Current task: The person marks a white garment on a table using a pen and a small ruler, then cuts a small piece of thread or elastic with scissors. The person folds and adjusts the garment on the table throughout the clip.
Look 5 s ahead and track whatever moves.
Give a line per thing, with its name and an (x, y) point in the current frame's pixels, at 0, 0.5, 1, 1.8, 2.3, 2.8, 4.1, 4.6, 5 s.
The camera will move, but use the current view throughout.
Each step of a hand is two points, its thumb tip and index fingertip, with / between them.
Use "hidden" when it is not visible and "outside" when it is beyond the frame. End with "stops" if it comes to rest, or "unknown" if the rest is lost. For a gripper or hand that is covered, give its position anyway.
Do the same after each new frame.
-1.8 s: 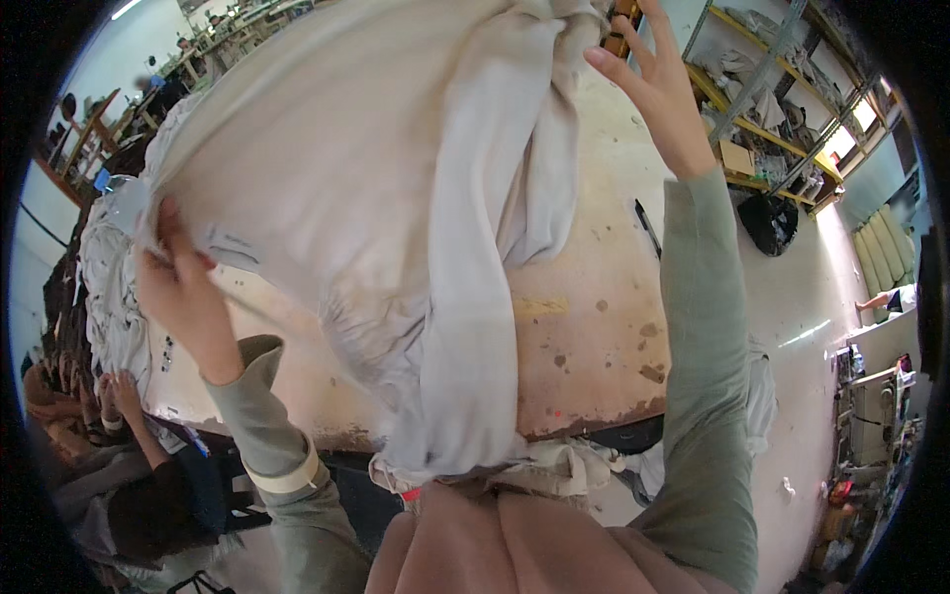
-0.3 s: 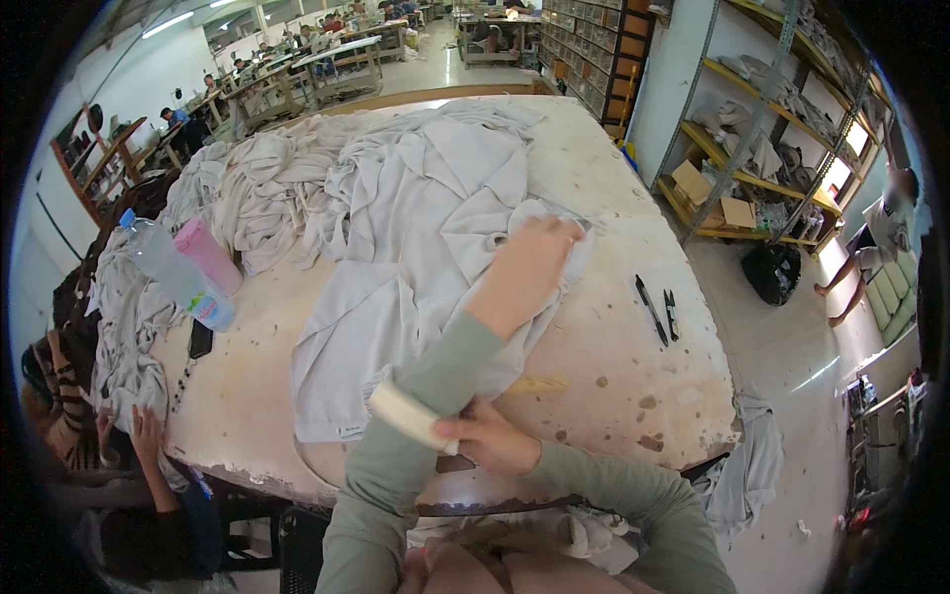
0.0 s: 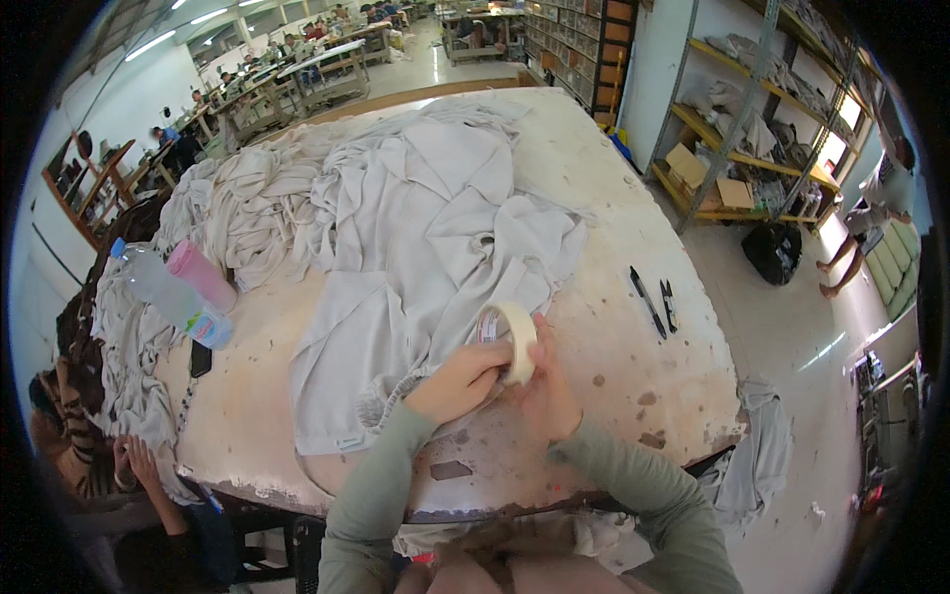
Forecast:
white garment: (453, 267) (453, 267) (453, 267) (455, 300) (521, 411) (508, 407) (499, 394) (497, 375) (498, 371)
roll of masking tape: (506, 342) (488, 351) (441, 339) (328, 359) (383, 473) (345, 462) (372, 500) (399, 499) (398, 497)
strip of masking tape: hidden hidden (475, 372) (539, 225) (676, 310) (648, 312) (637, 303) (610, 359) (581, 377)
left hand: (501, 376)/(521, 355) (487, 388)/(491, 369) (453, 368)/(458, 346) (367, 382)/(360, 359) (361, 517)/(371, 503) (287, 450)/(283, 413) (521, 445)/(517, 399) (567, 463)/(571, 405) (565, 466)/(565, 407)
right hand: (526, 346)/(517, 319) (513, 355)/(513, 338) (496, 396)/(498, 386) (526, 262)/(557, 209) (688, 383)/(663, 286) (650, 356)/(667, 296) (628, 350)/(653, 290) (623, 360)/(618, 341) (583, 393)/(586, 368)

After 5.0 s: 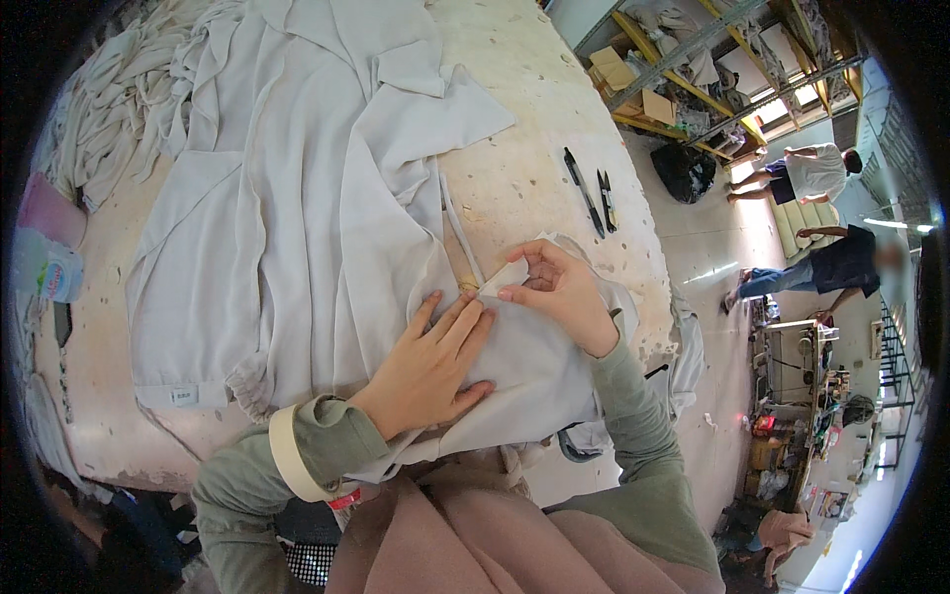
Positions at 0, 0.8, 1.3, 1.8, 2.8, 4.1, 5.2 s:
white garment: (408, 282) (408, 282) (408, 282) (408, 282) (401, 312) stops
roll of masking tape: (295, 456) (295, 454) (303, 443) (302, 452) (303, 482) stops
strip of masking tape: (505, 276) (503, 283) (484, 322) stops
black pen: (583, 192) (583, 192) (566, 152) (623, 192) (583, 303) (571, 302) (561, 298)
left hand: (489, 387)/(486, 314) (490, 384)/(484, 313) (492, 380)/(483, 307) (491, 381)/(482, 313) (492, 402)/(488, 341) stops
right hand: (506, 296)/(509, 263) (520, 254)/(534, 226) (562, 155)/(571, 155) (690, 147)/(653, 183) (509, 264)/(516, 251) (493, 299)/(515, 314) (494, 301)/(514, 314)

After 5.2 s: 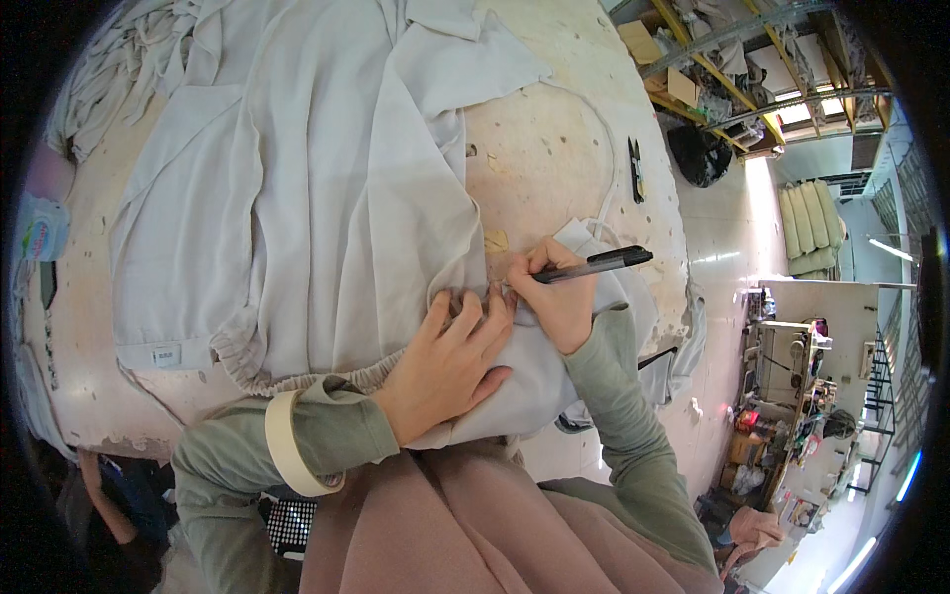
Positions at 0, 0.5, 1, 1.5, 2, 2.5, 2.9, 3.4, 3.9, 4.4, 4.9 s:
black pen: (588, 267) (593, 267) (593, 267) (595, 265) (596, 260) (605, 255) stops
left hand: (502, 372)/(506, 303) (502, 372)/(506, 300) (503, 370)/(507, 296) (503, 367)/(505, 299) (504, 368)/(510, 295) (502, 367)/(512, 292) (503, 366)/(516, 287) stops
right hand: (511, 262)/(532, 278) (515, 257)/(536, 277) (516, 258)/(535, 273) (520, 254)/(537, 272) (522, 251)/(540, 270) (529, 249)/(547, 266) (527, 248)/(543, 264) (525, 248)/(544, 264) (529, 247)/(546, 263) stops

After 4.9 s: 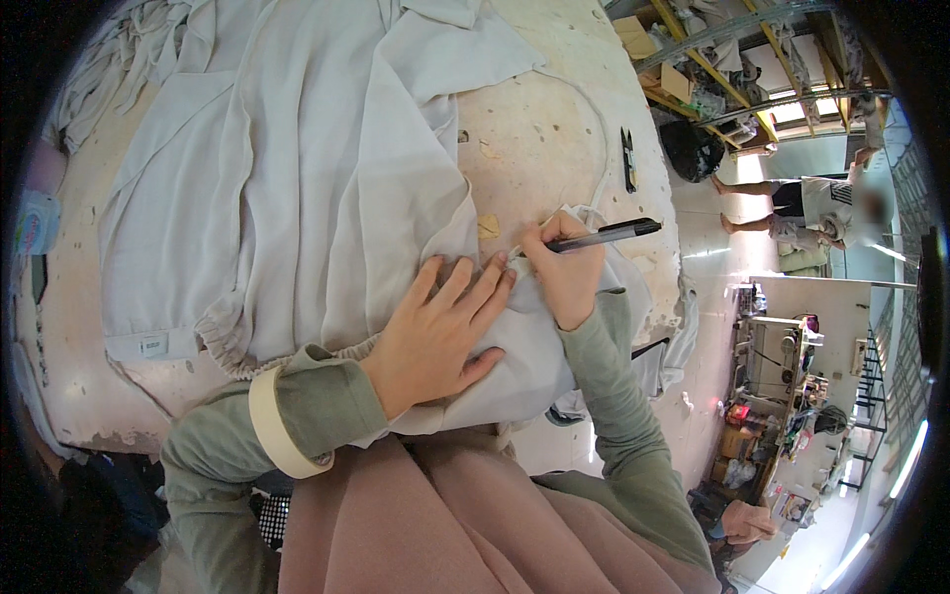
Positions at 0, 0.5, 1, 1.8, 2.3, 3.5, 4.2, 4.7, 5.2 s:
black pen: (600, 238) (600, 237) (605, 234) (604, 232) (606, 229) (608, 245) (583, 258) (580, 259) (597, 251)
right hand: (525, 231)/(541, 249) (529, 228)/(546, 246) (534, 224)/(549, 242) (532, 224)/(546, 240) (534, 223)/(551, 238) (538, 230)/(551, 253) (507, 252)/(528, 268) (505, 254)/(524, 266) (531, 232)/(544, 257)

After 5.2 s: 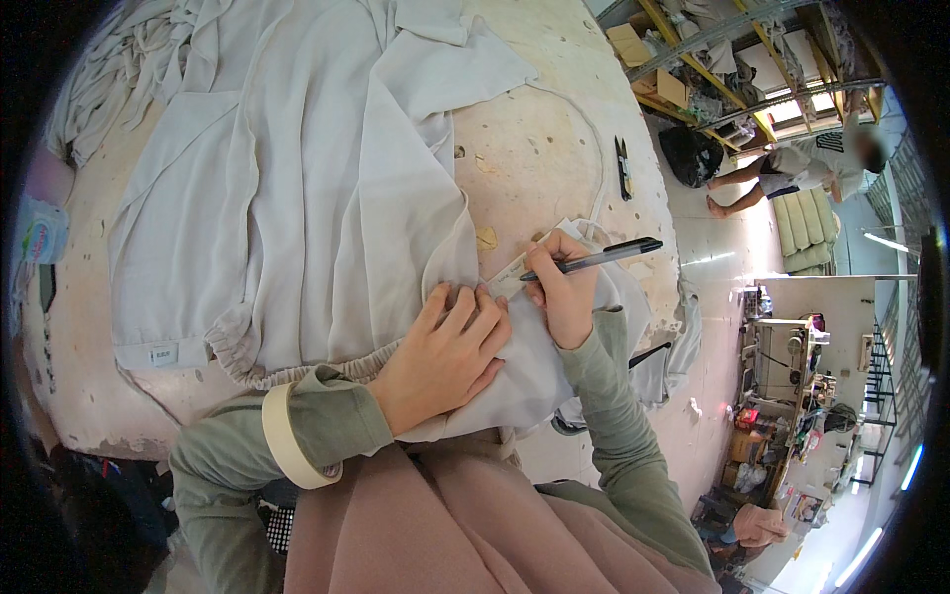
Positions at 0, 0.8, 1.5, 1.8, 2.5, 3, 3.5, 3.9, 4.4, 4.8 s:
right hand: (528, 243)/(542, 267) (514, 251)/(532, 270) (541, 233)/(542, 248) (513, 250)/(530, 271) stops

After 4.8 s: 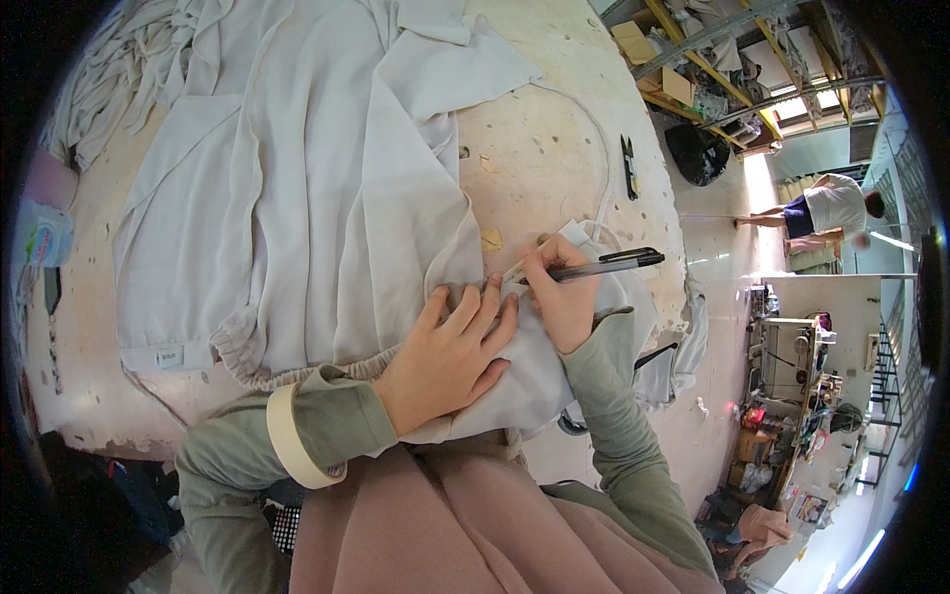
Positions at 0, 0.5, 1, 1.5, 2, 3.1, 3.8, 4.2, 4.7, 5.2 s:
right hand: (520, 253)/(535, 273) (524, 250)/(538, 272) (516, 255)/(533, 275) (513, 264)/(528, 277) (508, 259)/(526, 277) (515, 259)/(531, 276) (511, 259)/(529, 275) (523, 259)/(535, 275) (517, 258)/(534, 275) (551, 239)/(557, 266)

